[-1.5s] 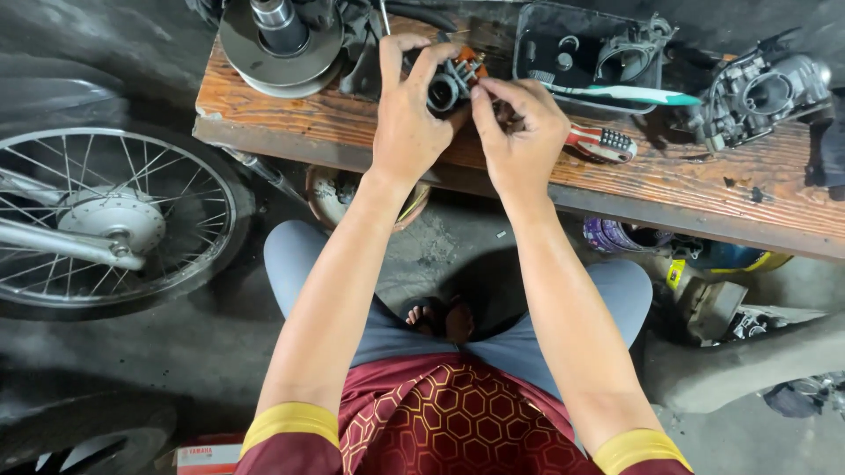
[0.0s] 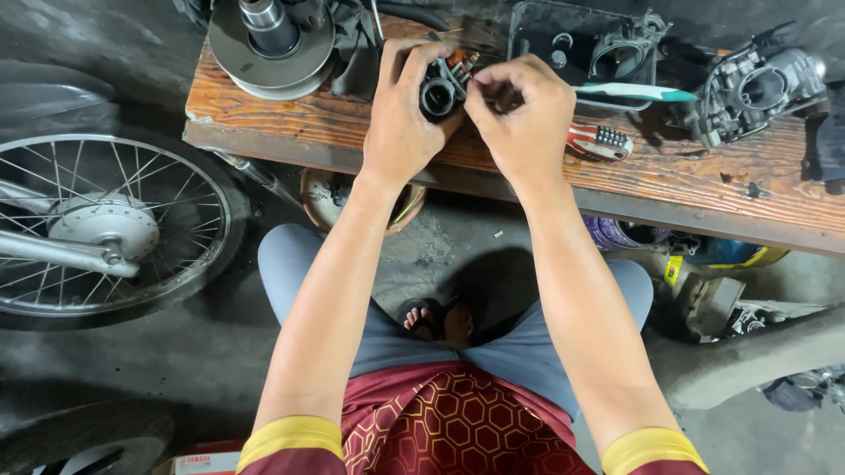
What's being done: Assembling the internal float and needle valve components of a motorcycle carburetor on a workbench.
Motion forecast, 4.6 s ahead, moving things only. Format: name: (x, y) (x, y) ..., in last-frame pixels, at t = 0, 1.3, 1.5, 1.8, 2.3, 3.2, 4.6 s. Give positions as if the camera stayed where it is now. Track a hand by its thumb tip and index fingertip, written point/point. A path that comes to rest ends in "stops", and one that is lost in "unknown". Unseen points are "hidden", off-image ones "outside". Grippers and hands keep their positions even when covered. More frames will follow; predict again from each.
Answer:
carburetor body with orange float: (446, 87) (440, 81) (443, 91) (450, 99) (445, 98) (451, 106) (455, 106)
left hand: (466, 102)/(451, 50) (456, 105)/(429, 40) (461, 106)/(444, 46) (461, 118)/(460, 68) (470, 132)/(435, 82) (470, 131)/(443, 65) (461, 118)/(450, 70)
right hand: (474, 83)/(474, 86) (474, 96)/(478, 81) (468, 107)/(470, 71) (472, 109)/(480, 71) (475, 111)/(481, 103) (476, 117)/(483, 112) (469, 120)/(474, 115)

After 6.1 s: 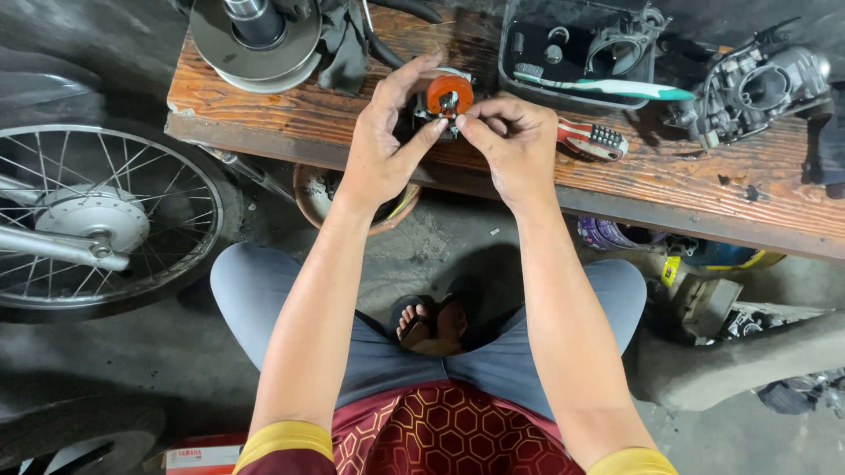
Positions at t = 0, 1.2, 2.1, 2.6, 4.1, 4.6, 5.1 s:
carburetor body with orange float: (444, 103) (439, 103) (438, 102) (442, 93) (438, 96) (439, 88) (434, 88)
left hand: (446, 120)/(435, 60) (440, 117)/(440, 72) (442, 113)/(427, 51) (446, 111)/(434, 104) (453, 122)/(416, 77) (390, 74)/(397, 28) (422, 23)/(413, 23)
right hand: (457, 118)/(462, 119) (457, 115)/(461, 118) (455, 118)/(457, 108) (462, 109)/(464, 105) (459, 114)/(462, 115) (444, 106)/(454, 87) (445, 102)/(458, 93)

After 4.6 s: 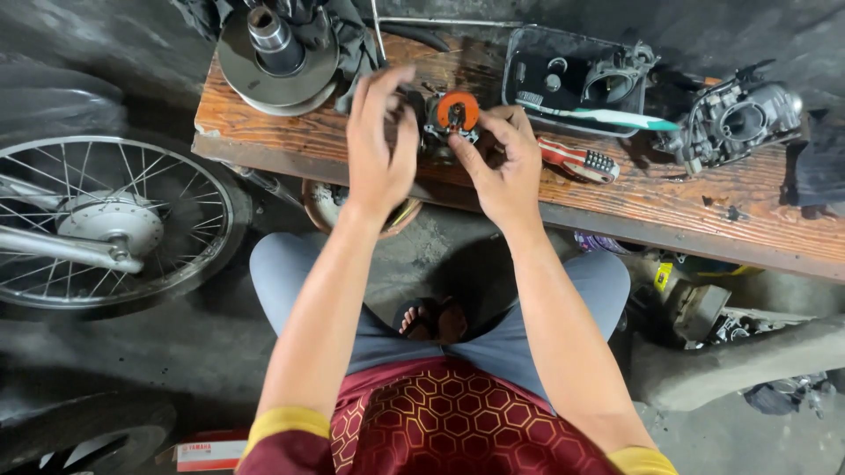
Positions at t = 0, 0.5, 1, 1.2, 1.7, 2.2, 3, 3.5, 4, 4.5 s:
thin metal rod: hidden hidden hidden hidden (400, 113) (411, 119) (427, 127) (431, 126) (440, 136) (441, 133)
left hand: (405, 109)/(413, 71) (431, 51)/(423, 52) (433, 59)/(423, 54) (457, 27)/(451, 28) (393, 111)/(401, 73) (385, 123)/(417, 88) (423, 129)/(420, 121) (423, 124)/(425, 119) (432, 136)/(432, 127) (431, 134)/(433, 124)

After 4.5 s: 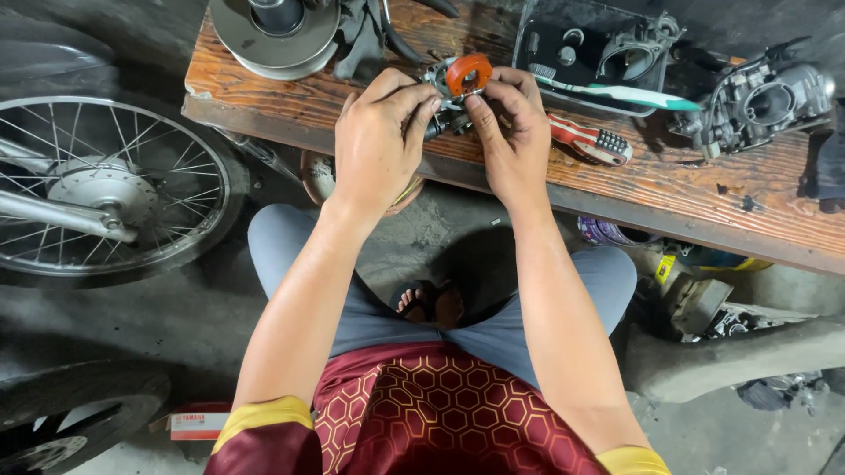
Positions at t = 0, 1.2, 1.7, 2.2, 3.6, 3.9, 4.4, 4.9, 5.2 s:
thin metal rod: (444, 102) hidden hidden (461, 102) (484, 100) (477, 94) stops
left hand: (432, 101)/(435, 91) (423, 102)/(426, 95) (440, 70)/(444, 69) (458, 83)/(454, 84) (476, 107)/(475, 53) (475, 114)/(465, 64) stops
right hand: (472, 100)/(469, 83) (478, 99)/(480, 89) (461, 117)/(473, 96) (490, 104)/(486, 87) (486, 108)/(486, 105) (477, 102)/(479, 101) stops

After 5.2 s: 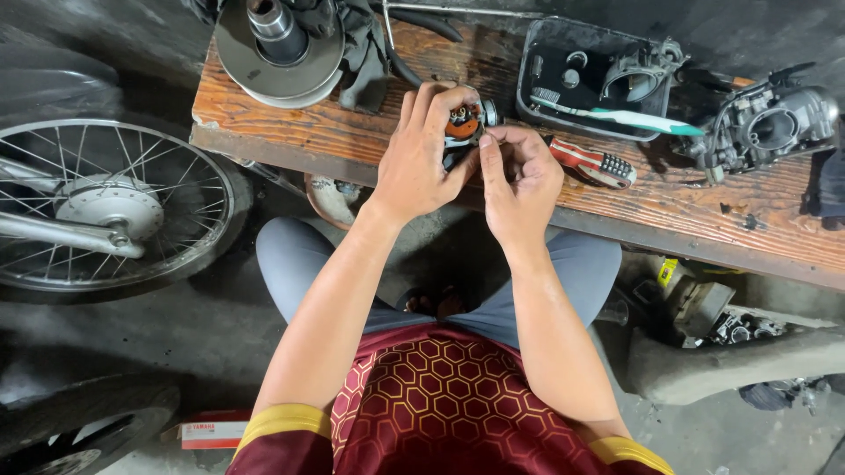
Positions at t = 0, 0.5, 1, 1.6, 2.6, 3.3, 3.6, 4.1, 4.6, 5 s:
thin metal rod: (483, 129) (484, 127) (485, 129) (487, 126) (504, 135) (515, 135) (562, 142) (519, 163) (506, 144) (499, 145)
right hand: (485, 138)/(485, 136) (487, 136)/(481, 136) (488, 137)/(483, 136) (489, 138)/(489, 132) (490, 133)/(487, 140) (521, 137)/(519, 142) (581, 134)/(588, 136) (521, 171)/(525, 167) (516, 154)/(507, 141) (504, 157)/(500, 142)

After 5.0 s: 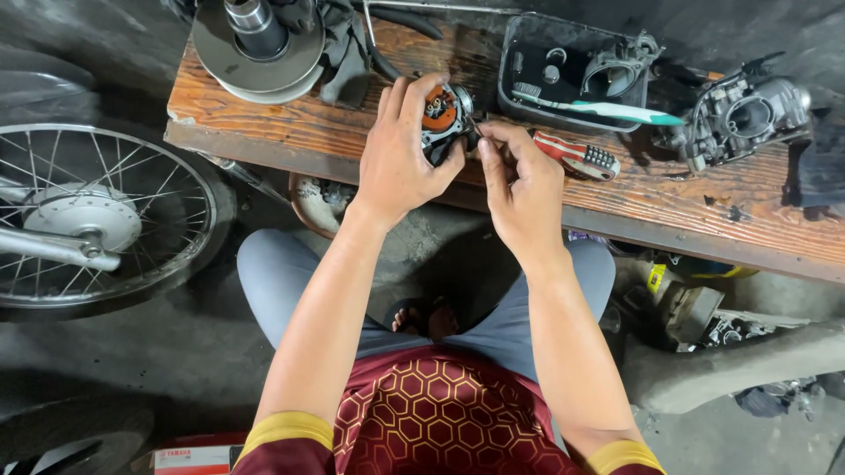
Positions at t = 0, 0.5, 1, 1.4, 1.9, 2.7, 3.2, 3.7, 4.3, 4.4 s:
thin metal rod: (479, 133) (470, 131) (470, 131) (469, 129) (467, 130) (468, 128) (466, 121) (465, 121) (471, 124) (481, 140)
right hand: (484, 145)/(480, 130) (477, 144)/(472, 130) (475, 144)/(471, 132) (475, 145)/(472, 133) (474, 146)/(470, 134) (467, 140)/(471, 146) (468, 133)/(473, 139) (469, 134)/(470, 145) (475, 135)/(473, 146) (473, 142)/(474, 155)

